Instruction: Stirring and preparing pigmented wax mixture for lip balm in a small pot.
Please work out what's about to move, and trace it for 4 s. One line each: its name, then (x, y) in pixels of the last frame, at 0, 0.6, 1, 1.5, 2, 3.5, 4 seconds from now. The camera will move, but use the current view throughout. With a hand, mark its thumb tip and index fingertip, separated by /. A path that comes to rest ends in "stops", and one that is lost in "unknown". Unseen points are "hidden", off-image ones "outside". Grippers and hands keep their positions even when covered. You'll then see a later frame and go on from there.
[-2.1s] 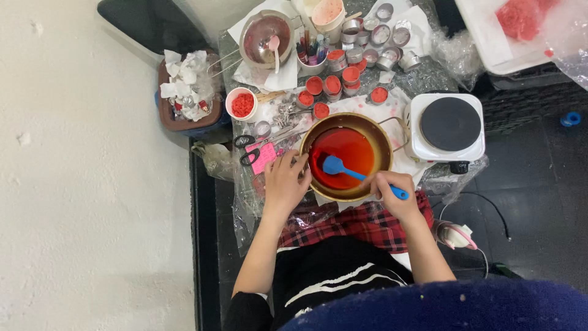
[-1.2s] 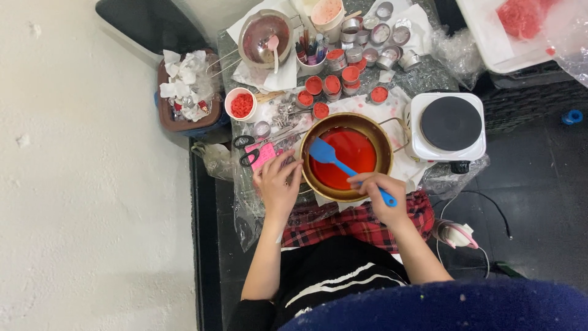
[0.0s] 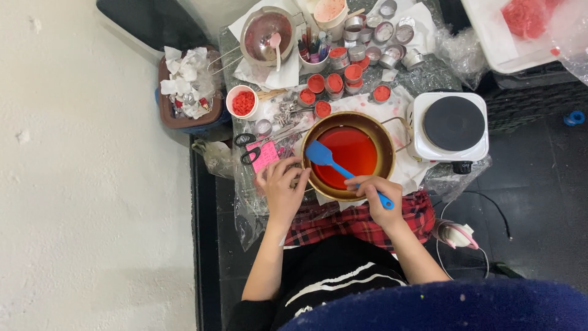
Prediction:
blue silicone spatula: (346, 173) (346, 172) (368, 166) (368, 181) (390, 173) (365, 184) (369, 175)
left hand: (309, 171)/(304, 174) (310, 172)/(307, 169) (315, 174)/(309, 166) (298, 172)/(289, 154) (314, 186)/(293, 158) (317, 186)/(296, 159) (320, 141)/(320, 129)
right hand: (366, 184)/(360, 193) (367, 184)/(361, 193) (374, 177)/(367, 175) (384, 180)/(380, 195) (419, 162)/(405, 186) (366, 187)/(367, 197) (388, 168)/(384, 191)

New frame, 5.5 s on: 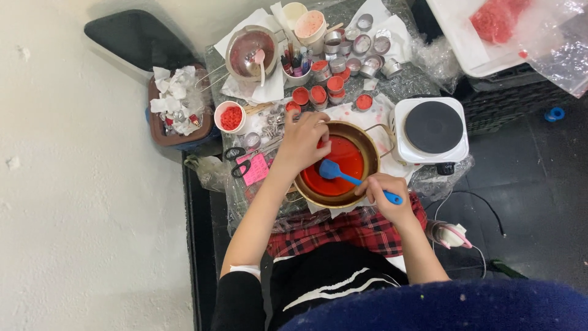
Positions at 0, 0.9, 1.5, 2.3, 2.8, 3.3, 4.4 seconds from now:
blue silicone spatula: (357, 182) (367, 183) (359, 190) (366, 175) (355, 187) (373, 187) (392, 177)
left hand: (326, 142)/(322, 140) (298, 196)/(280, 172) (303, 197)/(282, 170) stops
right hand: (370, 179)/(373, 199) (384, 172)/(380, 197) (372, 184)/(370, 202) (383, 163)/(377, 187) (365, 189)/(368, 204) (388, 185)/(382, 197) (415, 210)/(405, 207)

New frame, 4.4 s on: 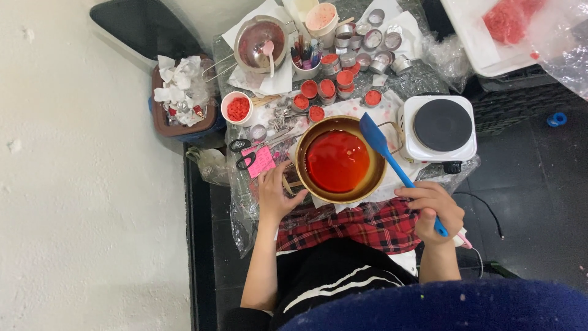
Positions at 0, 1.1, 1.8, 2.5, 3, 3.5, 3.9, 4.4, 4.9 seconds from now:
blue silicone spatula: (401, 173) (386, 175) (374, 176) (358, 182) (353, 181) (403, 177) (395, 184) (372, 169) (354, 189)
right hand: (424, 207)/(412, 203) (393, 186)/(385, 184) (376, 190)/(371, 186) (358, 201)/(358, 196) (357, 199)/(358, 196) (436, 191)/(429, 180) (427, 189)/(419, 188) (393, 183)/(389, 181) (365, 201)/(365, 194)

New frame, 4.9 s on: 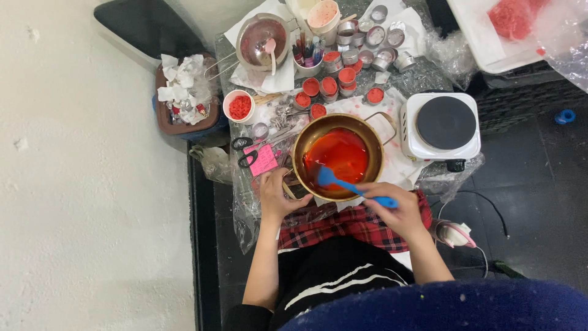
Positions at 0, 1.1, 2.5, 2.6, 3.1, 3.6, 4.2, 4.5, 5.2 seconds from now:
blue silicone spatula: (355, 188) (367, 179) (347, 173) (359, 165) (367, 188) (347, 176) (366, 186) (385, 185) (388, 183)
right hand: (366, 201)/(366, 194) (375, 186)/(373, 188) (354, 186)/(354, 183) (365, 176)/(366, 175) (382, 183)/(376, 196) (351, 184)/(351, 182) (377, 188)/(375, 195) (411, 177)/(398, 193) (415, 166)/(404, 187)

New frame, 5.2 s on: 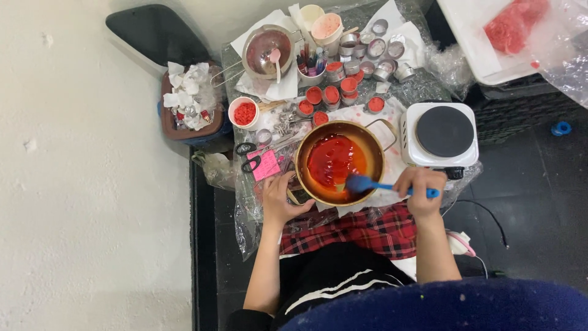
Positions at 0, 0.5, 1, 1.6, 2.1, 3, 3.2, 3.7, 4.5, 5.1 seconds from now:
blue silicone spatula: (390, 188) (376, 170) (366, 185) (361, 182) (378, 163) (379, 180) (388, 199) (397, 181) (368, 171) (385, 175)
gold two-handled pot: (340, 163) (340, 163) (340, 163) (340, 163) (342, 162) (352, 160) (352, 159) (352, 159) (345, 165) (345, 165)
left hand: (314, 199)/(294, 173) (315, 198)/(294, 173) (314, 199)/(293, 173) (315, 198)/(294, 172) (315, 199)/(295, 173) (372, 222)/(362, 219) (382, 230)/(374, 225) (301, 130)/(297, 111) (295, 185)/(288, 186) (285, 180)/(285, 178)
right hand: (416, 171)/(404, 192) (395, 163)/(382, 174) (388, 171)/(380, 190) (382, 171)/(377, 188) (395, 163)/(383, 173) (392, 185)/(387, 190) (410, 194)/(402, 208) (416, 178)/(404, 191) (375, 181)/(372, 184) (407, 172)/(396, 184)

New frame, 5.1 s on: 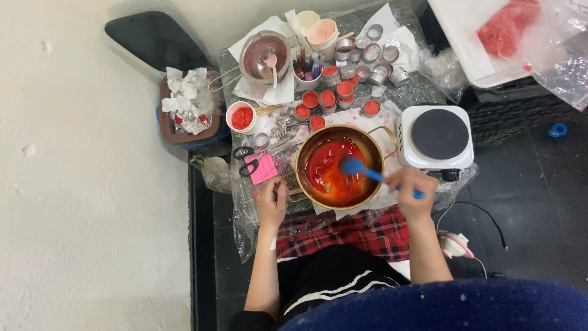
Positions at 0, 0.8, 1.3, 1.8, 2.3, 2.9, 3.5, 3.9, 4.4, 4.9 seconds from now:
blue silicone spatula: (380, 177) (373, 150) (342, 136) (321, 146) (357, 169) (354, 183) (373, 173) (357, 175) (366, 188) (373, 167)
left hand: (282, 184)/(283, 182) (298, 192)/(286, 174) stops
right hand: (402, 174)/(391, 186) (384, 154)/(383, 145) (348, 138)/(348, 130) (327, 151)/(320, 144) (364, 176)/(363, 173) (356, 188)/(358, 192) (378, 177)/(375, 182) (357, 186)/(356, 186) (384, 183)/(385, 200) (385, 166)/(383, 182)

